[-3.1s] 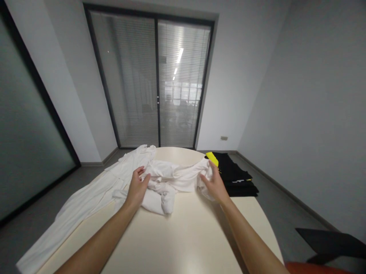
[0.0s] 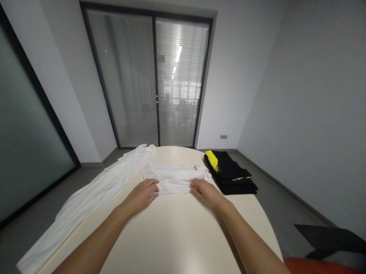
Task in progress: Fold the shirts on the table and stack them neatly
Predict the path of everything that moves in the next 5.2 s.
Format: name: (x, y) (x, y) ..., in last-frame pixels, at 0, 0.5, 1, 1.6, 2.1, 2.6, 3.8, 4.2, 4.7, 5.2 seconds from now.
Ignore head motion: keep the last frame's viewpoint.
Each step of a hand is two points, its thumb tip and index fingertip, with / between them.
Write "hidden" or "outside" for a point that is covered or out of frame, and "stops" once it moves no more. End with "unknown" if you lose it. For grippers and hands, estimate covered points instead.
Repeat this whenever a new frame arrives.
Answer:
white short-sleeved T-shirt: (175, 180) (173, 185) (174, 183) (175, 217) (173, 227) (175, 229) (175, 226) (175, 222) stops
left hand: (157, 194)/(159, 194) (155, 177)/(155, 178) (161, 195)/(162, 196) (159, 187)/(161, 191) (164, 191)/(166, 187) (167, 193)/(160, 207) (146, 181)/(148, 178) (142, 168)/(141, 177) (144, 173)/(144, 174) (136, 182)/(141, 180)
right hand: (192, 190)/(191, 190) (196, 175)/(194, 174) (200, 187)/(195, 178) (202, 187)/(198, 195) (192, 217)/(191, 218) (203, 183)/(202, 179) (201, 182)/(200, 182) (207, 168)/(205, 170) (215, 165)/(214, 168) (209, 177)/(207, 178)

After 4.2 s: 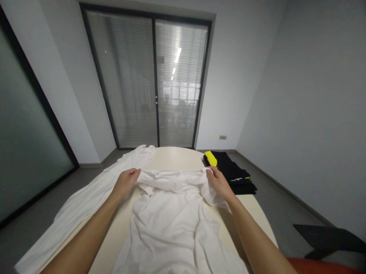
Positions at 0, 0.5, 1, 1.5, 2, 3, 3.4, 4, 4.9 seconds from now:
white short-sleeved T-shirt: (174, 223) (175, 220) (173, 222) (173, 220) (172, 210) (171, 210) (172, 210) (172, 213) (174, 208)
left hand: (142, 169)/(141, 178) (144, 174)/(144, 175) (136, 182)/(140, 180) (142, 181)/(142, 166) (148, 165)/(144, 146) (124, 172)/(128, 170) (129, 169)/(120, 161) (131, 183)/(130, 179) (133, 184)/(134, 175)
right hand: (207, 169)/(205, 171) (214, 165)/(214, 168) (209, 177)/(207, 179) (207, 172)/(206, 172) (198, 154)/(198, 149) (208, 160)/(205, 159) (212, 160)/(215, 153) (206, 195)/(212, 199) (206, 190)/(207, 179)

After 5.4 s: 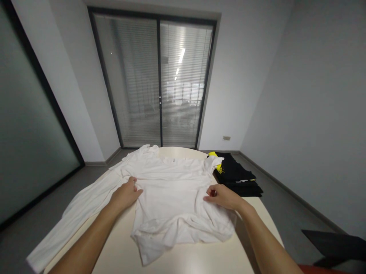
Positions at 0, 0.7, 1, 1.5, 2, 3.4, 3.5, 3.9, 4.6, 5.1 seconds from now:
white short-sleeved T-shirt: (176, 202) (176, 193) (177, 193) (175, 191) (175, 190) (174, 195) (174, 193) (175, 193) (174, 189) (168, 212)
left hand: (141, 190)/(137, 182) (145, 189)/(144, 173) (134, 185)/(137, 175) (156, 215)/(156, 205) (157, 203)/(156, 204) (148, 200)/(145, 200) (149, 191)/(145, 193) (148, 200)/(147, 194) (140, 177)/(140, 171) (139, 205)/(141, 214)
right hand: (205, 200)/(211, 200) (209, 193)/(211, 187) (213, 201)/(214, 192) (194, 218)/(193, 209) (198, 206)/(196, 207) (201, 205)/(201, 203) (201, 203)/(201, 202) (201, 200)/(195, 204) (191, 207)/(193, 207) outside

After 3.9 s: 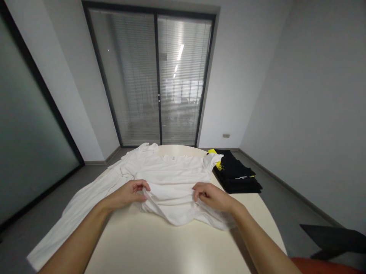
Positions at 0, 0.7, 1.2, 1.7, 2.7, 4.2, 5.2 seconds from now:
white short-sleeved T-shirt: (175, 190) (175, 187) (169, 209) (169, 210) (173, 211) stops
left hand: (148, 198)/(148, 191) (141, 175)/(140, 169) (140, 203)/(142, 212) (154, 207)/(160, 189) (161, 180)/(157, 171) (161, 181)/(159, 177) (159, 180)/(158, 179)
right hand: (202, 197)/(196, 201) (192, 204)/(194, 204) outside (183, 245)/(177, 231) (188, 184)/(188, 177) (187, 179)/(189, 172) outside

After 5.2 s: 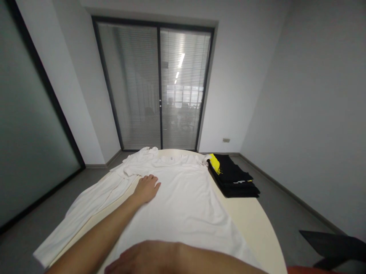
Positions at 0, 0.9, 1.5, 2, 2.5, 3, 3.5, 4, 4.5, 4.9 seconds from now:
left hand: (159, 183)/(158, 182) (169, 193)/(165, 183) (168, 196)/(166, 185) (170, 198)/(167, 184) (167, 189)/(165, 185) (166, 184)/(164, 183) (166, 199)/(163, 188) (165, 208)/(161, 193) (168, 188)/(162, 181) (166, 188)/(163, 180)
right hand: outside (215, 188)/(214, 188) (223, 189)/(221, 191) (190, 197)/(190, 185) (179, 188)/(182, 188) (182, 184)/(183, 189) (178, 199)/(178, 190) (177, 209)/(178, 193) (176, 187)/(181, 179) (181, 187)/(182, 185)

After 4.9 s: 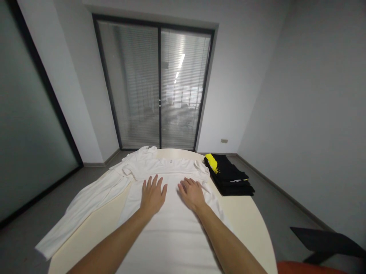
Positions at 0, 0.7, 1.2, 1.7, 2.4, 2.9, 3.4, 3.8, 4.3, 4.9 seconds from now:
white short-sleeved T-shirt: (172, 215) (171, 217) (173, 210) (173, 206) stops
left hand: (165, 186)/(162, 178) (165, 194)/(161, 183) (170, 190)/(165, 180) stops
right hand: (180, 185)/(180, 183) (179, 188)/(183, 180) (196, 173)/(196, 169) (205, 160)/(208, 159) (211, 159)/(218, 159) (218, 158)/(223, 158) (217, 161)/(219, 162) (215, 158)/(217, 158) (217, 160)/(218, 160) (197, 165)/(199, 164)

